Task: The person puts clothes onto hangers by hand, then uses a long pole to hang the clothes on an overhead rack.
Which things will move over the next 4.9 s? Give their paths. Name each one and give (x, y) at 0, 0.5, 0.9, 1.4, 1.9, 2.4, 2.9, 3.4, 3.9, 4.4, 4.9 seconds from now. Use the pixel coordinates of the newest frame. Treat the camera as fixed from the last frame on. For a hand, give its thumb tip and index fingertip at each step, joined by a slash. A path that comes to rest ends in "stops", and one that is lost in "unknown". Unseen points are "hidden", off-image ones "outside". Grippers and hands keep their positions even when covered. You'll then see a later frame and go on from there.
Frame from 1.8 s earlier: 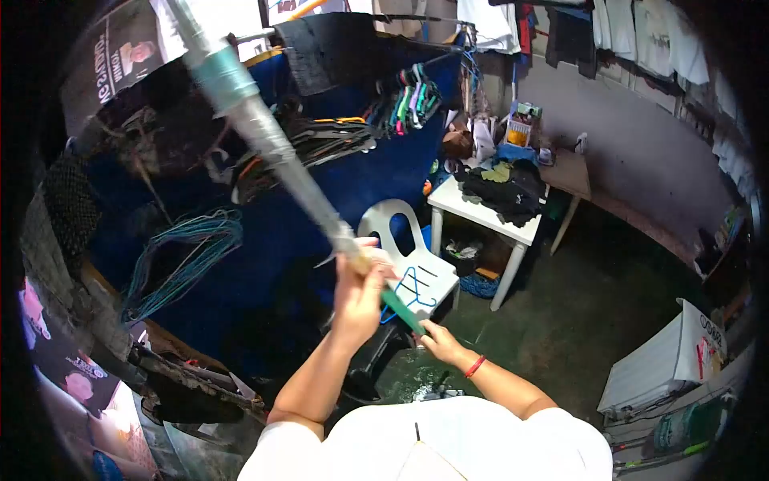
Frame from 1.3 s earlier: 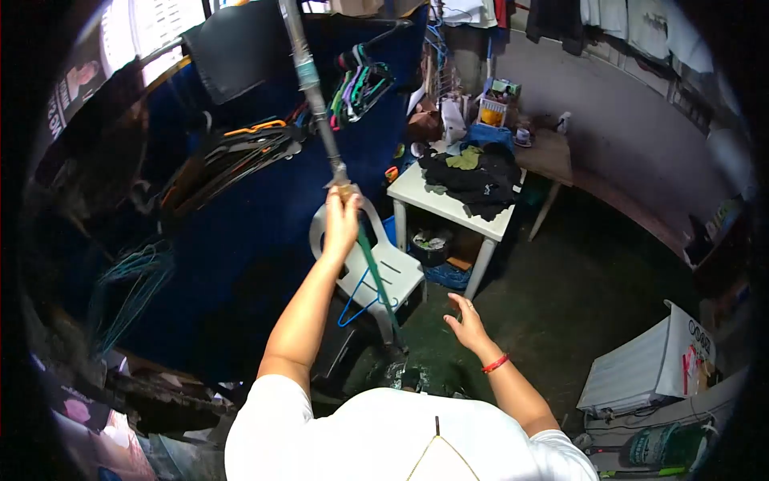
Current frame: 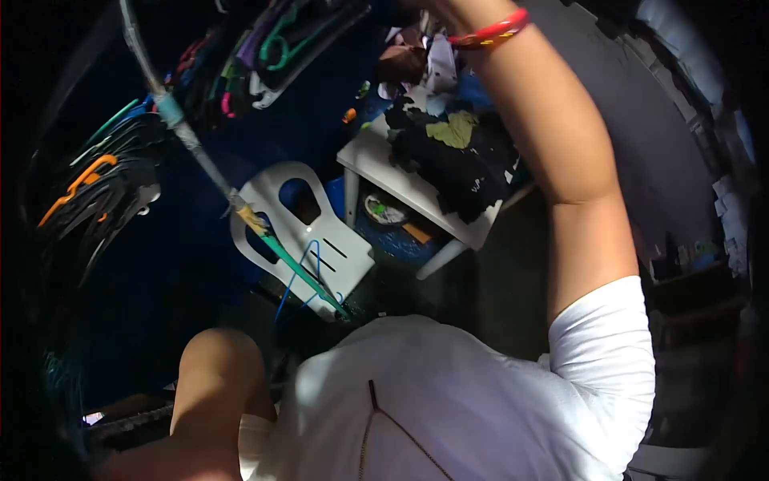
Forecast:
dark gray plastic hanger: hidden hidden hidden (606, 181) (595, 152) (562, 61) (567, 28) (572, 57) (574, 82) (577, 52) (617, 91)
dark green T-shirt with white stripe: (493, 135) (493, 135) (493, 135) (493, 135) (505, 112) (519, 55) (521, 79) (560, 85) (510, 99) (544, 96) (539, 78)

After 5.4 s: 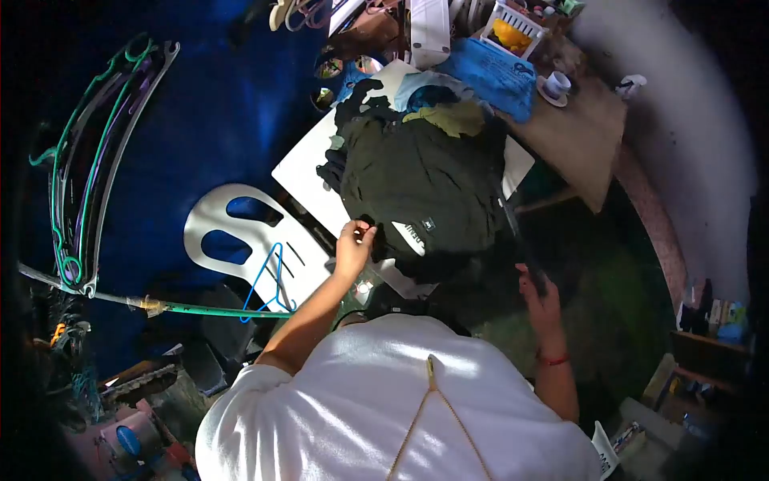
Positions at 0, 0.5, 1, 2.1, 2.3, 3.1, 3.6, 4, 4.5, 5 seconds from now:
dark gray plastic hanger: (526, 253) (452, 285) (473, 216) hidden hidden outside outside outside (105, 454) (108, 459)
dark green T-shirt with white stripe: (423, 186) (427, 180) (445, 179) outside (171, 480) outside outside outside outside (140, 480)
left hand: (370, 231)/(363, 228) (364, 209)/(363, 203) (439, 201)/(442, 180) unknown
right hand: (524, 284)/(521, 271) (475, 304)/(473, 304) (480, 246)/(477, 249) (435, 358)/(440, 358) (311, 432)/(308, 420) outside outside (118, 468)/(115, 466) (116, 465)/(112, 462) (121, 460)/(118, 456)

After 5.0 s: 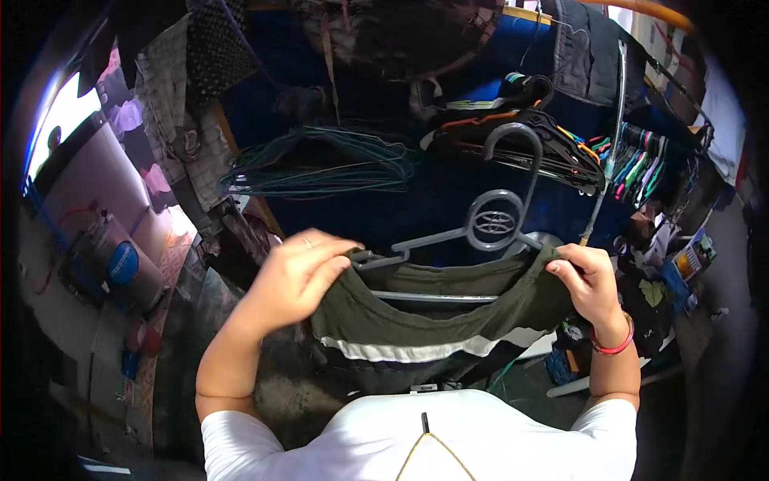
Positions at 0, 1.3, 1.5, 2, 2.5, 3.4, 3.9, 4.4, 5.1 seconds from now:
long green and metal pole: (585, 238) (594, 192) (581, 253) (512, 336) (489, 343) (473, 364) (504, 345) outside hidden
dark gray plastic hanger: (495, 224) (541, 143) (535, 47) outside outside outside hidden hidden hidden
dark green T-shirt with white stripe: (433, 343) (541, 291) (533, 251) (365, 213) (291, 235) (323, 245) (365, 123) hidden hidden
left hand: (343, 256)/(347, 237) (466, 188)/(449, 198) (441, 113)/(419, 131) (171, 28)/(166, 72) (65, 103)/(65, 145) (129, 46)/(123, 86) (452, 254)/(410, 220) outside (222, 166)/(219, 136)
right hand: (549, 267)/(555, 260) (576, 255)/(577, 245) (576, 264)/(576, 253) (498, 344)/(495, 332) (469, 357)/(469, 347) (465, 378)/(470, 376) (497, 359)/(494, 337) (558, 380)/(548, 343) (522, 122)/(530, 86)

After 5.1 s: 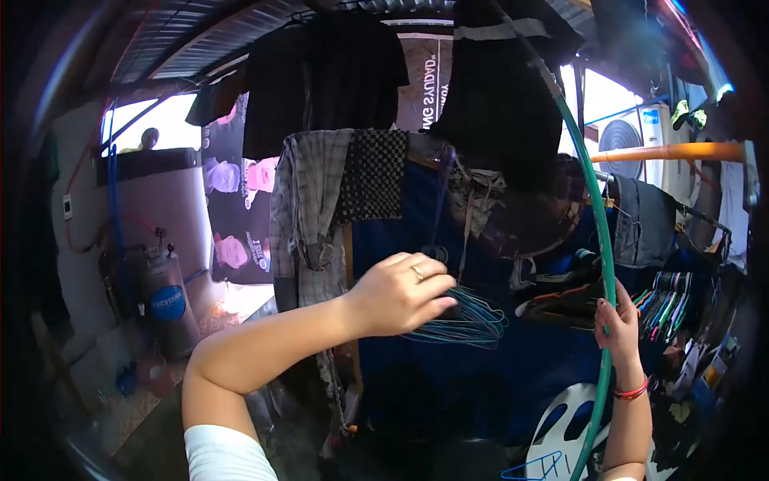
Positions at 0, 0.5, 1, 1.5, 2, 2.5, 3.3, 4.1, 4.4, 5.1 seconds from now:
long green and metal pole: (543, 72) (484, 97) (409, 47) (377, 67) (374, 63) (380, 64) (464, 118) (523, 412) (484, 419) (456, 402)
dark green T-shirt with white stripe: (505, 90) (453, 97) (382, 71) (334, 79) (332, 81) (339, 81) (364, 80) (364, 80) (364, 80) hidden
left hand: (450, 309)/(453, 287) (369, 345)/(373, 330) (325, 360)/(327, 347) (307, 371)/(309, 358) (307, 367)/(308, 354) (309, 372)/(309, 361) (386, 434)/(393, 427) (552, 434)/(547, 423) (503, 441)/(498, 433) (485, 431)/(477, 418)
right hand: (603, 303)/(607, 277) (551, 306)/(559, 277) (494, 163)/(496, 161) (462, 157)/(460, 155) (451, 154)/(452, 152) (446, 154)/(445, 146) (528, 331)/(532, 310) outside/(507, 480) outside outside

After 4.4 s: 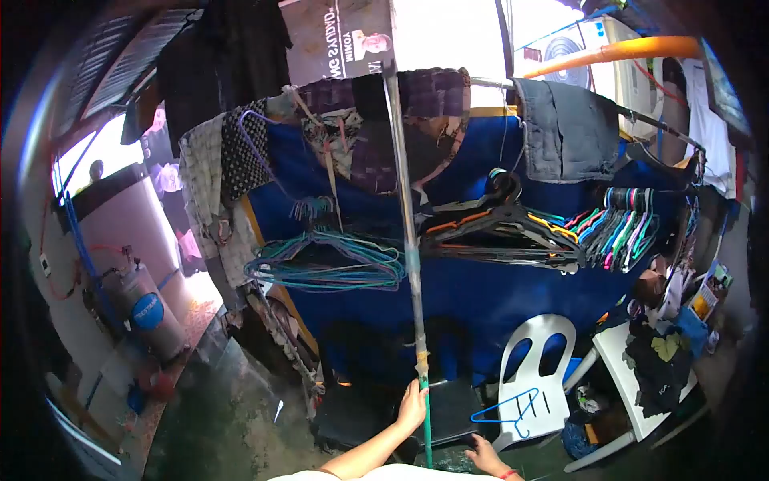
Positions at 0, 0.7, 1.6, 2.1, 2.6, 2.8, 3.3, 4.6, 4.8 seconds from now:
long green and metal pole: (422, 363) (486, 336) (698, 340) stops
blue plastic hanger: (509, 410) (509, 410) (515, 406) (616, 382) (698, 396) (706, 379) (709, 357) (675, 343) (681, 343)
black shorts: (658, 387) (658, 387) (658, 387) (658, 387) (658, 387) (662, 377) (703, 295) (666, 381) (649, 418)
left hand: (425, 390)/(420, 381) (415, 378)/(406, 364) (508, 424)/(503, 421) (603, 426)/(605, 425) (666, 381)/(673, 373) (670, 367)/(672, 363) (708, 266)/(710, 261) (672, 356)/(668, 369) (657, 368)/(656, 366)
right hand: (464, 454)/(474, 435) outside (593, 472)/(588, 475) (626, 406)/(627, 404) (696, 405)/(700, 405) (702, 392)/(706, 391) (698, 369)/(705, 362) (670, 373)/(672, 371) (676, 378)/(677, 372)

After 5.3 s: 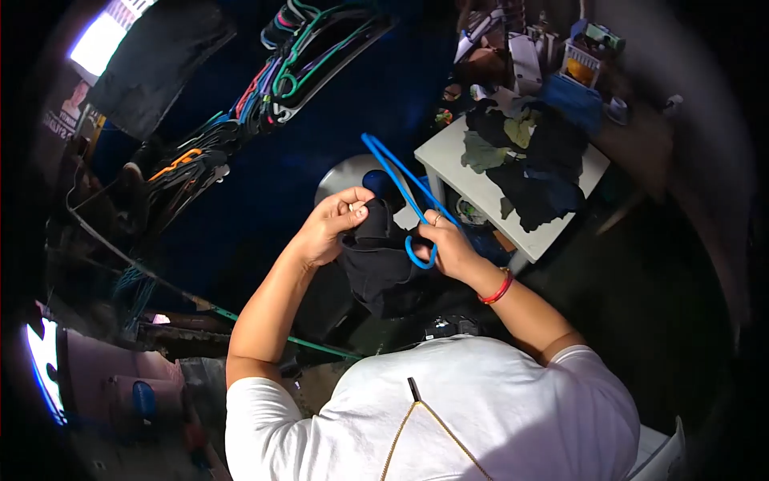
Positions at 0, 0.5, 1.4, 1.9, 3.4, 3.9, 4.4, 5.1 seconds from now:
blue plastic hanger: (411, 195) (376, 195) (441, 280) (400, 273) (512, 183) (521, 177) (517, 149) (448, 207)
black shorts: (384, 267) (346, 266) (423, 240) (462, 218) (469, 218) (475, 207) (449, 213) (459, 241)
left hand: (367, 209)/(373, 206) (332, 253)/(327, 210) (380, 198)/(379, 188) (421, 196)/(418, 184) (373, 207)/(365, 192) (413, 196)/(402, 175) (437, 194)/(442, 189) (359, 218)/(362, 208)
right hand: (420, 244)/(420, 229) (372, 252)/(375, 231) (481, 214)/(487, 253) (442, 223)/(467, 256) (494, 143)/(519, 141) (490, 153)/(518, 149) (455, 235)/(462, 222) (560, 175)/(558, 165)

